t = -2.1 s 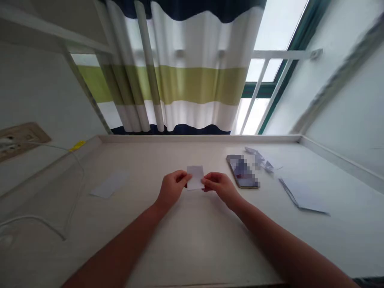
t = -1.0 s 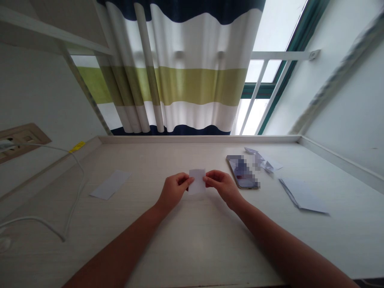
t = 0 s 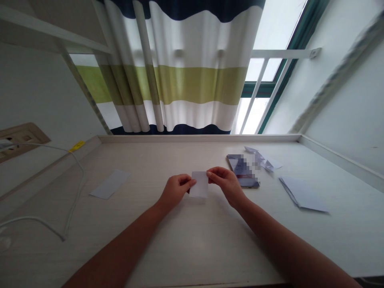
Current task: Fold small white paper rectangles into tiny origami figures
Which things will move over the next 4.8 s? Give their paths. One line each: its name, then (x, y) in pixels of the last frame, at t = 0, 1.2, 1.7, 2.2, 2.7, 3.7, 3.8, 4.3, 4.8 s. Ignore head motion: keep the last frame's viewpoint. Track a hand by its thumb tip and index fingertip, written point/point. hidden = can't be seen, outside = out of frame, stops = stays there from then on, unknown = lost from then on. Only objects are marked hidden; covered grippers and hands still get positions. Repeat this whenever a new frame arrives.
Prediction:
left hand: (197, 181)/(194, 187) (195, 177)/(192, 182) (195, 178)/(196, 179) (193, 182)/(197, 179) (198, 186)/(197, 178) (198, 184)/(200, 181) (198, 184)/(199, 181) (198, 181)/(200, 180) (198, 180)/(197, 185)
right hand: (207, 173)/(207, 173) (202, 178)/(205, 180) (203, 180)/(205, 178) (207, 177)/(204, 177) (201, 183)/(201, 173) (201, 180)/(200, 179) (201, 181)/(200, 179) (202, 179)/(203, 179) (202, 179)/(203, 180)

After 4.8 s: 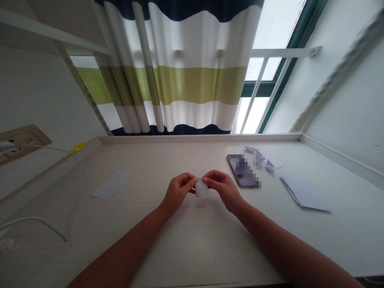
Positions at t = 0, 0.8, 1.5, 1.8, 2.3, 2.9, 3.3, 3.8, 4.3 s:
small white piece of paper: (202, 188) (202, 184) (204, 181) (204, 181) (199, 178) (200, 182) (197, 184) (198, 187) (197, 191)
right hand: (203, 179)/(204, 180) (205, 177)/(206, 177) (208, 174)/(209, 174) (207, 174)/(208, 175) (205, 178)/(202, 170) (204, 180)/(203, 175) (204, 179)/(205, 176) (201, 181)/(204, 182) (200, 182)/(205, 182)

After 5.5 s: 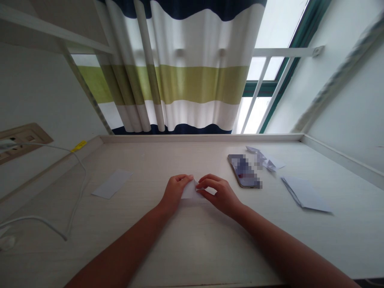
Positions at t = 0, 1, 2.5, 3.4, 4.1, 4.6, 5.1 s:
small white piece of paper: (192, 192) (200, 192) (194, 192) (199, 185) stops
left hand: (194, 176)/(194, 184) (199, 180)/(198, 185) (197, 177)/(197, 183) (203, 189)/(200, 176) (205, 187)/(203, 187) stops
right hand: (200, 191)/(197, 191) (203, 181)/(203, 178) (204, 188)/(198, 190) (202, 181)/(203, 182) (203, 179)/(205, 181) stops

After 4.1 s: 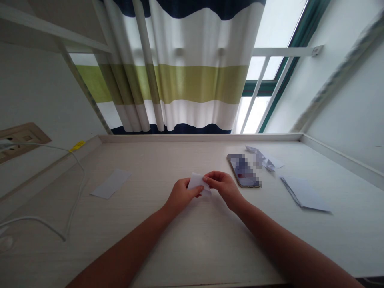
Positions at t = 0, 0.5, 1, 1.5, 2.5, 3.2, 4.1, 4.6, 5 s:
small white piece of paper: (199, 183) (198, 183) (197, 182) (197, 182) (198, 183) (202, 187) (203, 190) stops
left hand: (204, 187)/(202, 187) (203, 187)/(202, 187) (202, 186)/(200, 185) (201, 185)/(200, 184) (202, 184)/(201, 182) (199, 179)/(201, 174) (204, 185)/(202, 180) (205, 188)/(204, 188) (205, 188)/(203, 189)

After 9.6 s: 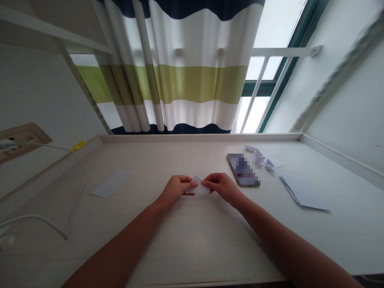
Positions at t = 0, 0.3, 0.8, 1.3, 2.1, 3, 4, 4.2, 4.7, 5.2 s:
small white piece of paper: (199, 187) (200, 187) (204, 194) (205, 195) (205, 191) (204, 193) (197, 188) (197, 187) (200, 183) (198, 182)
left hand: (202, 183)/(199, 183) (202, 183)/(200, 184) (205, 189)/(203, 191) (205, 189)/(204, 194) (205, 188)/(205, 193) (206, 188)/(203, 194) (201, 181)/(202, 186) stops
right hand: (201, 183)/(202, 186) (201, 183)/(202, 185) (200, 183)/(200, 186) (201, 185)/(201, 188) (202, 181)/(204, 183) (200, 182)/(202, 185) (202, 182)/(200, 183) (202, 182)/(201, 183) (203, 181)/(203, 178) (201, 182)/(202, 175)

